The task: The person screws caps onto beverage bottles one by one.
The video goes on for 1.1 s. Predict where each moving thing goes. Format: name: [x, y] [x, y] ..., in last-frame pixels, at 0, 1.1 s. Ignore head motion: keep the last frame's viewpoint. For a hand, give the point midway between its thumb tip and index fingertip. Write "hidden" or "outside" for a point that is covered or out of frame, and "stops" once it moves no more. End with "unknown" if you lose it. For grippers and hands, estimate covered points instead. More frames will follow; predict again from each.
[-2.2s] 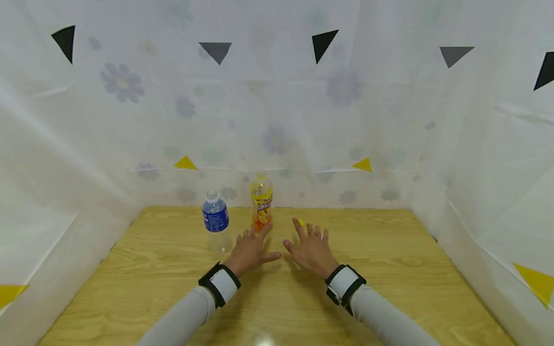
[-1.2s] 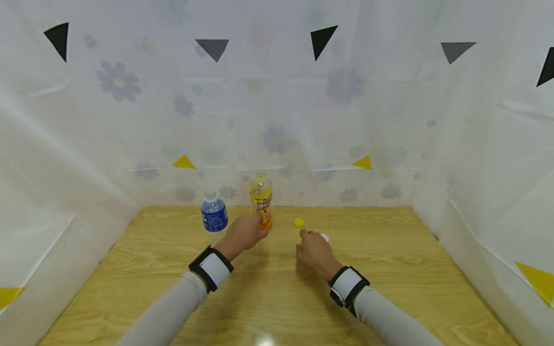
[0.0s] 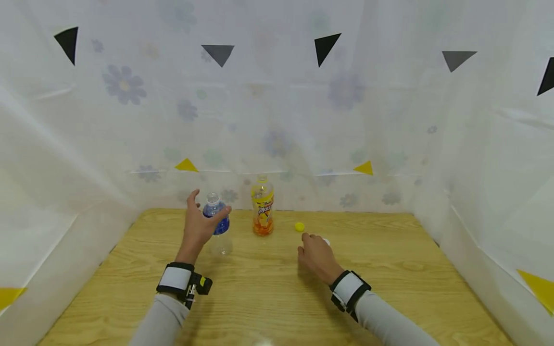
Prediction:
clear water bottle with blue label: [218, 225] [232, 216]
left hand: [214, 198] [240, 209]

